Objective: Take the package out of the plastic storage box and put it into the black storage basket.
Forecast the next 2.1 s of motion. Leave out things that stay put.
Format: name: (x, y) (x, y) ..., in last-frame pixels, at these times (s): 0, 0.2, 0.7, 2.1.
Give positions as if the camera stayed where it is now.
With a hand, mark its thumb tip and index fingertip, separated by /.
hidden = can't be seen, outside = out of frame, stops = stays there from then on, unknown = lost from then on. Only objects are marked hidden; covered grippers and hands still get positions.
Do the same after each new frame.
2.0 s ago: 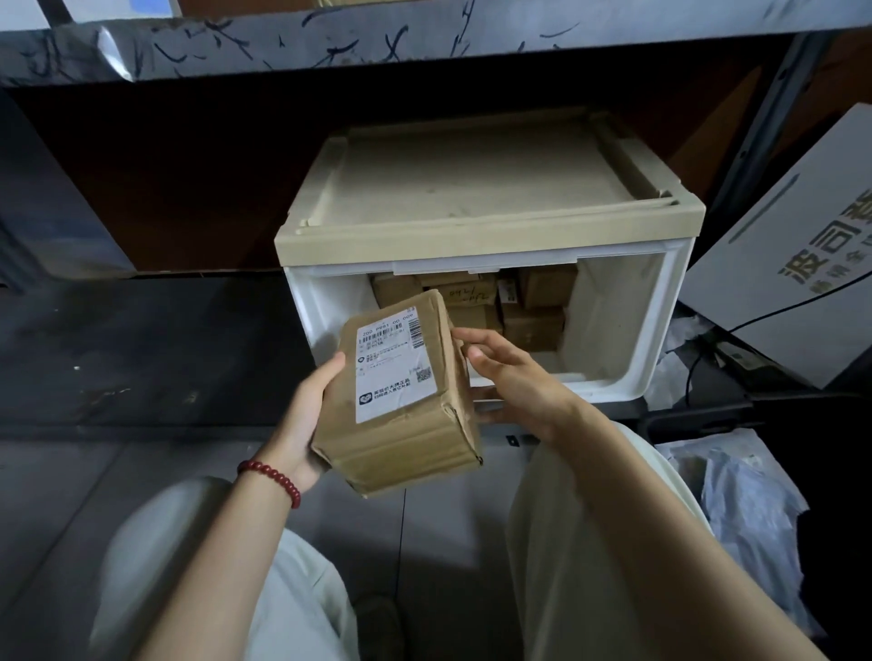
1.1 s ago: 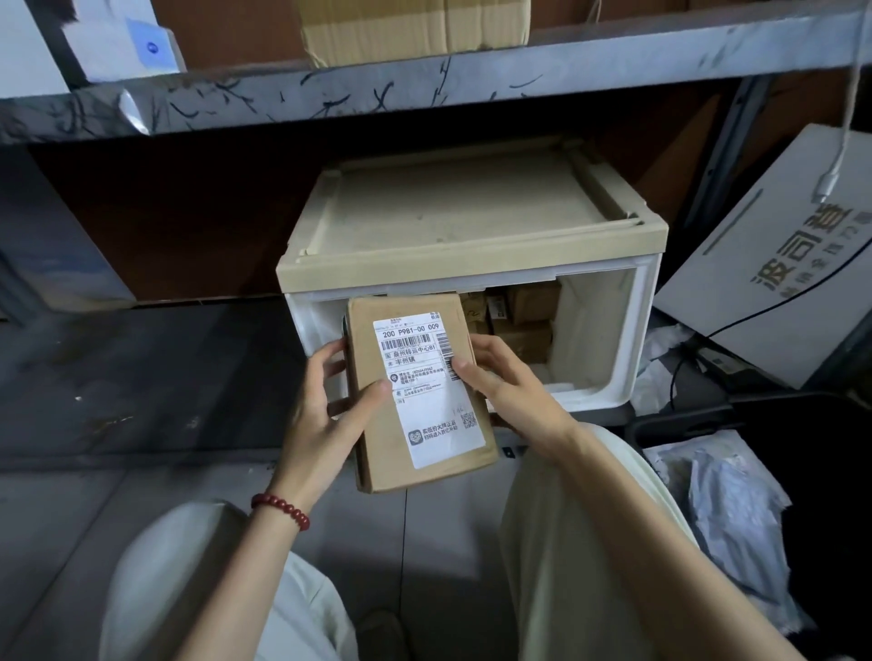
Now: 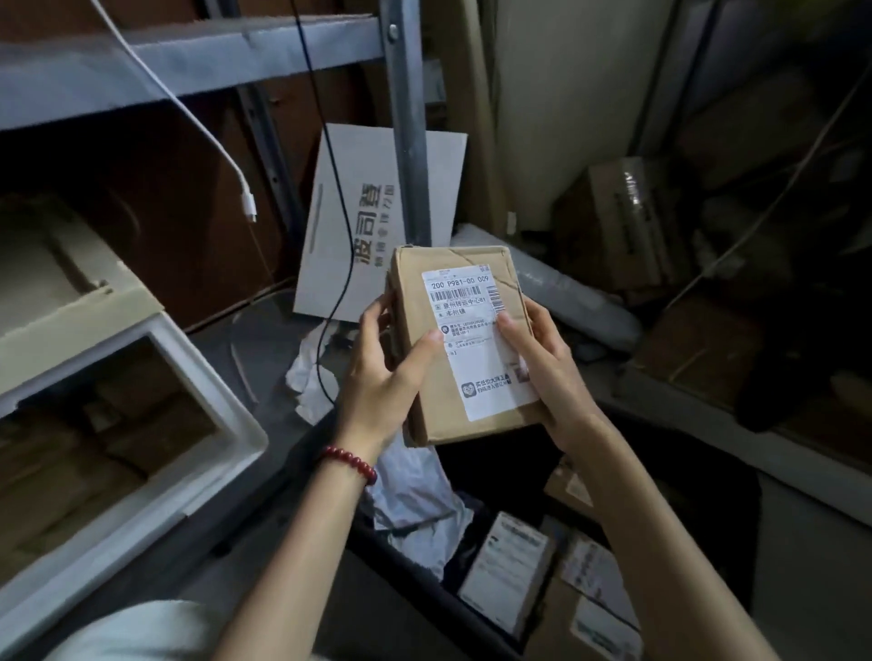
large cardboard box with clean white label: (467, 343) (521, 367) (597, 473) (683, 511)
left hand: (439, 331)/(405, 292) (500, 350)/(464, 318) (585, 449)/(551, 407) (527, 459)/(508, 426)
right hand: (496, 316)/(498, 296) (547, 348)/(554, 325) (619, 463)/(648, 448) (553, 446)/(572, 408)

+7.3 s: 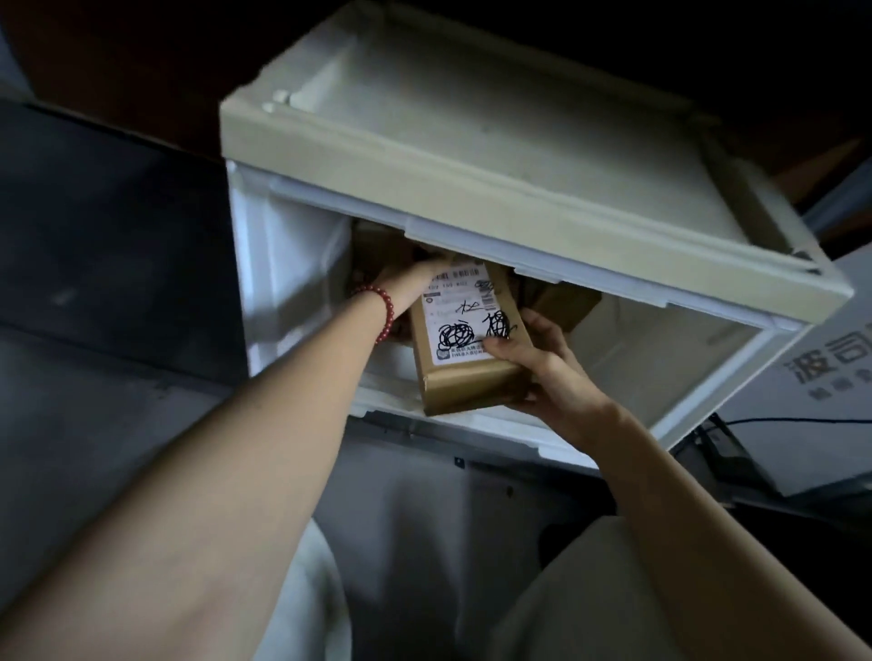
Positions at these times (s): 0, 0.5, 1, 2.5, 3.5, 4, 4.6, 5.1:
cardboard box with black-scribbled label: hidden (475, 408) (444, 464) (385, 452) (400, 444) (411, 443) (391, 458) (407, 456)

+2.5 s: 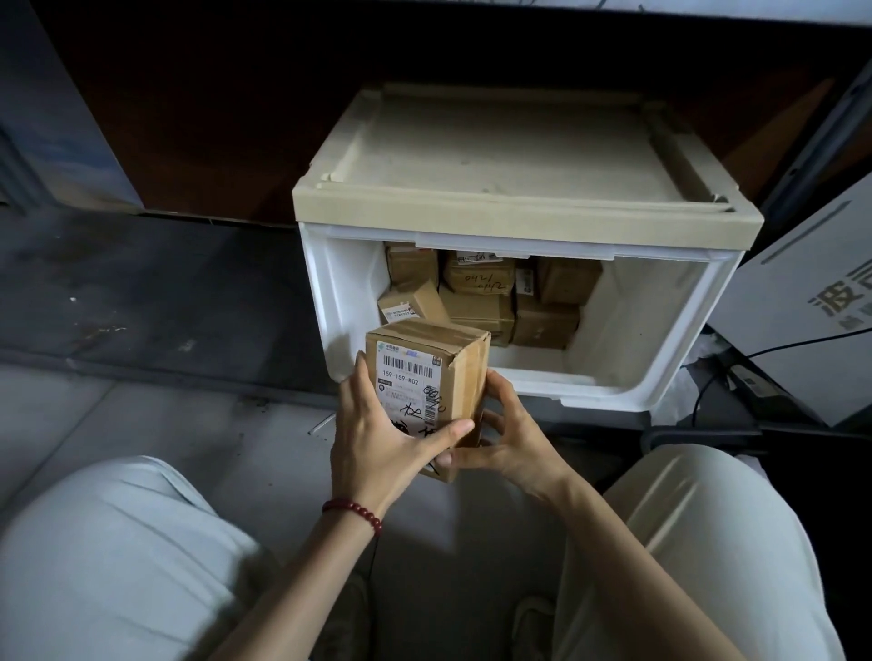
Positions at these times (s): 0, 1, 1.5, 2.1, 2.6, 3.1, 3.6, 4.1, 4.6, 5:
cardboard box with black-scribbled label: (426, 395) (438, 391) (445, 389) (433, 400) (445, 399) (436, 407) (657, 336) outside outside outside
left hand: (469, 425)/(366, 348) (419, 377)/(396, 352) (425, 387)/(386, 354) (452, 402)/(396, 378) (432, 385)/(407, 363) (438, 400)/(401, 384) (679, 339)/(559, 278) outside outside outside
right hand: (441, 461)/(467, 370) (477, 387)/(460, 409) (485, 382)/(477, 397) (465, 412)/(467, 396) (480, 382)/(453, 408) (461, 412)/(472, 408) (676, 348)/(676, 338) outside outside outside

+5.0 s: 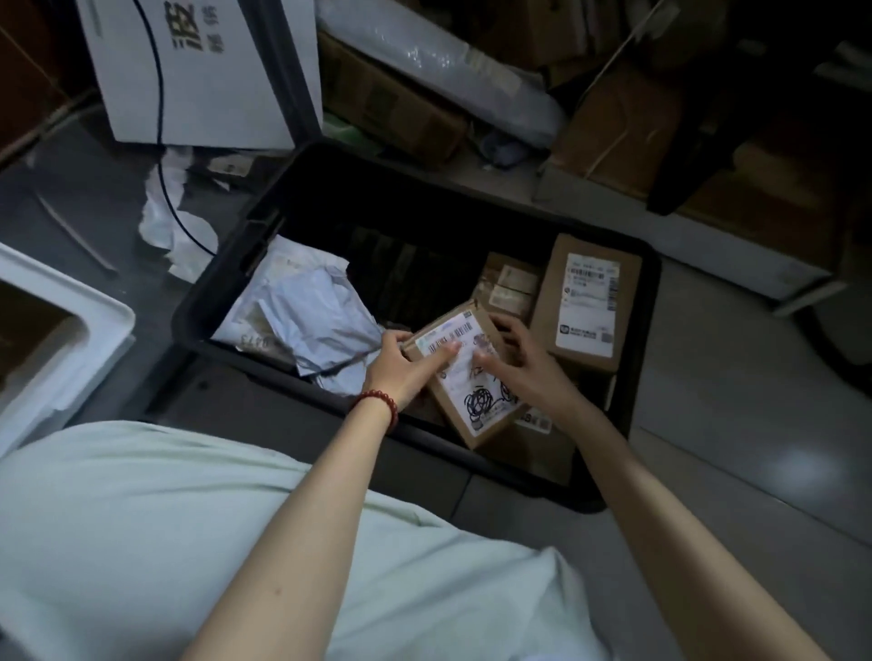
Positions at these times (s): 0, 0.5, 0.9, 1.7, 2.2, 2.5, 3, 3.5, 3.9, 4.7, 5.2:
cardboard box with black-scribbled label: (467, 372) (499, 400) (546, 423) (507, 434) stops
left hand: (457, 341)/(417, 337) (491, 384)/(451, 334) (522, 409)/(505, 349) (284, 320)/(252, 300) outside outside outside outside outside outside outside
right hand: (473, 351)/(485, 314) (494, 384)/(503, 341) (530, 394)/(540, 367) (356, 312)/(364, 273) outside outside outside outside outside outside outside

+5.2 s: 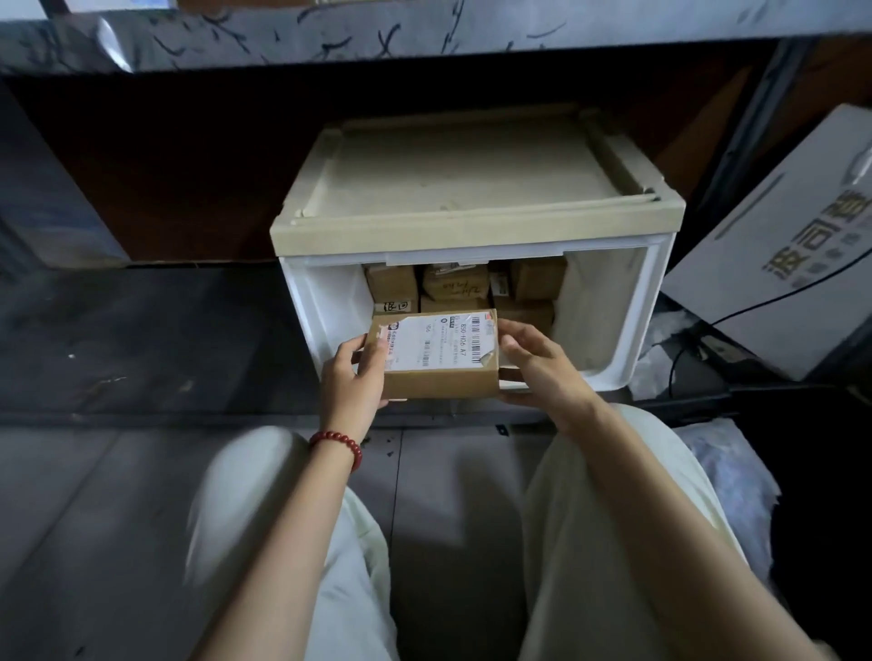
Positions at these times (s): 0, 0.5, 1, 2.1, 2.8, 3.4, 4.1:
slim cardboard box with red-marked white label: (435, 353) (447, 344) (441, 338) (447, 339) (491, 336) (821, 395) outside
left hand: (381, 334)/(375, 335) (390, 323)/(391, 336) (406, 324)/(407, 336) (440, 370)/(396, 314) (466, 318)/(433, 305) (781, 352)/(729, 326) outside/(834, 539)
right hand: (505, 335)/(488, 323) (515, 329)/(507, 325) (511, 324)/(503, 332) (528, 332)/(506, 341) (531, 300)/(534, 302) (863, 385)/(862, 373) outside

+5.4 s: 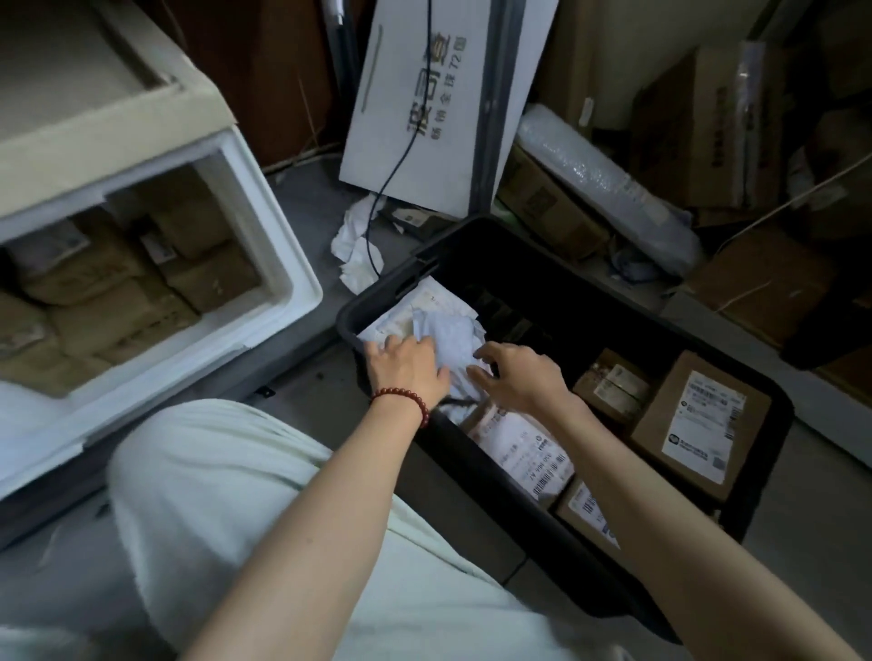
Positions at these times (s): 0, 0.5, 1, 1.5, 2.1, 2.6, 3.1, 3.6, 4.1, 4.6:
small worn cardboard box with handwriting: (71, 259) (71, 259) (71, 259) (71, 259) (71, 259) (52, 253) (63, 270) (51, 335) outside outside
left hand: (443, 357)/(425, 346) (152, 336)/(127, 332) outside outside (44, 328)/outside (86, 299)/(11, 263) (93, 297)/(35, 295) (21, 342)/outside outside outside
right hand: (467, 364)/(477, 350) (260, 323)/(274, 313) (4, 408)/(45, 356) (74, 359)/(98, 298) (95, 293)/(120, 242) (98, 296)/(93, 229) (98, 279)/(131, 254) (63, 307)/(123, 296) (5, 413)/(59, 370) outside/(64, 358)

